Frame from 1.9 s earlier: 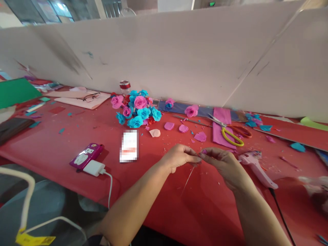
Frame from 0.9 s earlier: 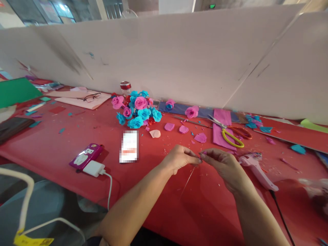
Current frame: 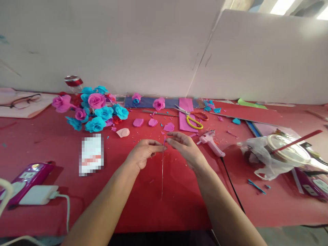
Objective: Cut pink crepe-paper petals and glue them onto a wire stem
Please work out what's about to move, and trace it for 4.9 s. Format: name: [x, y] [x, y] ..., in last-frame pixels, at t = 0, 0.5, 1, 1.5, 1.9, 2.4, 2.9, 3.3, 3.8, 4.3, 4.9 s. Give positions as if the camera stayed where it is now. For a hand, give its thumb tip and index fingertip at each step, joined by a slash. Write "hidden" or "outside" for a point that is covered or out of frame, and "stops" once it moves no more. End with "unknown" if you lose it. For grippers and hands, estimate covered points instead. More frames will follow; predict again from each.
wire stem with pink tip: [163, 166] [167, 165] [170, 166] [171, 165] [169, 165] [168, 165] [169, 165] [169, 163] [168, 163] [165, 165] [165, 165]
left hand: [168, 148]/[163, 147] [160, 149]/[160, 146] [79, 149]/[85, 129] [79, 148]/[86, 129] [162, 139]/[164, 144] [159, 138]/[159, 140] [160, 140]/[161, 139] [158, 139]/[158, 139] stops
right hand: [167, 139]/[166, 135] [164, 138]/[165, 140] [159, 143]/[163, 134] [163, 141]/[166, 134] [161, 143]/[164, 134] [156, 143]/[161, 138] [158, 144]/[160, 148] [156, 144]/[158, 144] [156, 145]/[158, 144] [155, 148]/[155, 149] [155, 147]/[155, 150]

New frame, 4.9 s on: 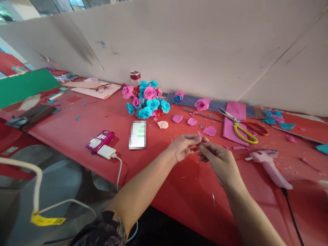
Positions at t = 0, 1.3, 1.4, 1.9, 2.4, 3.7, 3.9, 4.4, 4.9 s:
wire stem with pink tip: [207, 167] [203, 168] [203, 170] [204, 167] [204, 167] [206, 169] [206, 169] [205, 169] [200, 172]
left hand: [203, 138]/[204, 139] [203, 140]/[199, 141] [202, 141]/[197, 141] [204, 139]/[205, 140] [199, 133]/[200, 138] [129, 156]/[126, 140] [131, 155]/[128, 140] [133, 154]/[130, 138] [178, 156]/[181, 152]
right hand: [199, 146]/[197, 149] [197, 147]/[195, 153] [198, 147]/[194, 151] [200, 145]/[197, 148] [200, 145]/[197, 149] [201, 145]/[198, 147] [200, 146]/[197, 147] [199, 146]/[197, 148] [192, 149]/[191, 150]

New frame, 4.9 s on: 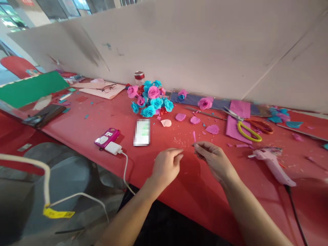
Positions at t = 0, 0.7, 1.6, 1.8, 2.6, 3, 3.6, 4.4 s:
wire stem with pink tip: [201, 167] [208, 170] [207, 164] [204, 161] [207, 164] [219, 171] [201, 164] [204, 157]
left hand: [180, 152]/[183, 149] [184, 154]/[188, 153] [178, 137]/[180, 137] [196, 148]/[196, 143] [185, 139]/[187, 148] [181, 138]/[184, 136] [190, 136]/[193, 140] [202, 135]/[198, 134]
right hand: [193, 145]/[193, 147] [198, 141]/[198, 145] [212, 138]/[214, 141] [210, 138]/[210, 141] [208, 138]/[210, 141] [213, 138]/[214, 140] [199, 143]/[198, 146] [201, 140]/[199, 143]

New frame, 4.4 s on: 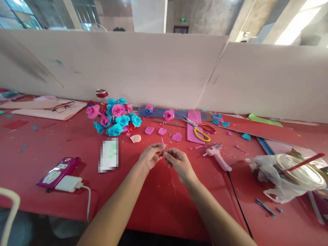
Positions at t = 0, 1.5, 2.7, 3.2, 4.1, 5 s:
wire stem with pink tip: [169, 167] [169, 170] [169, 175] [167, 177] [165, 181] [165, 175]
left hand: [166, 146]/[163, 146] [114, 177]/[108, 168] [121, 176]/[113, 168] [121, 176]/[112, 167] [126, 174]/[123, 164] [165, 147]/[167, 147]

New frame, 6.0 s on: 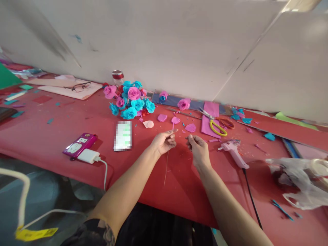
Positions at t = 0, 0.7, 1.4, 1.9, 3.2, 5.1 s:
pink crepe-paper petal: [191, 128] [191, 128] [191, 128] [190, 128] [180, 135] [177, 133]
left hand: [172, 133]/[175, 131] [177, 134]/[181, 131] [174, 135]/[177, 133] [174, 136]/[176, 134] [180, 136]/[177, 135] [175, 135]/[171, 134]
right hand: [187, 135]/[185, 140] [188, 138]/[186, 137] [207, 144]/[203, 138] [190, 131]/[189, 130] [184, 133]/[183, 133] [183, 130]/[184, 128]

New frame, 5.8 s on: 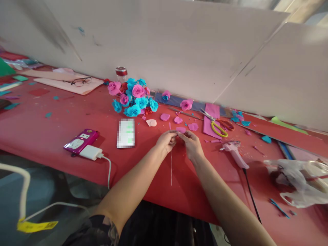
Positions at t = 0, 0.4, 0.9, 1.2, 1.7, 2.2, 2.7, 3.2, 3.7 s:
pink crepe-paper petal: [181, 130] [189, 139] [190, 149] [188, 145] [188, 149] stops
pink hot glue gun: [234, 152] [234, 152] [234, 152] [234, 152] [234, 151] [249, 151] [217, 161] [212, 160] [212, 159]
left hand: [179, 134]/[176, 132] [190, 138]/[186, 137] [192, 143]/[188, 143] [187, 141]/[185, 141] [187, 147]/[185, 147] [186, 149]/[186, 149] stops
right hand: [180, 130]/[180, 131] [188, 141]/[188, 143] [193, 147]/[195, 152] [234, 152]/[239, 149] [234, 159]/[237, 153] [239, 152]/[236, 158] [222, 161]/[216, 174] [215, 160]/[211, 171] [213, 161]/[213, 172]

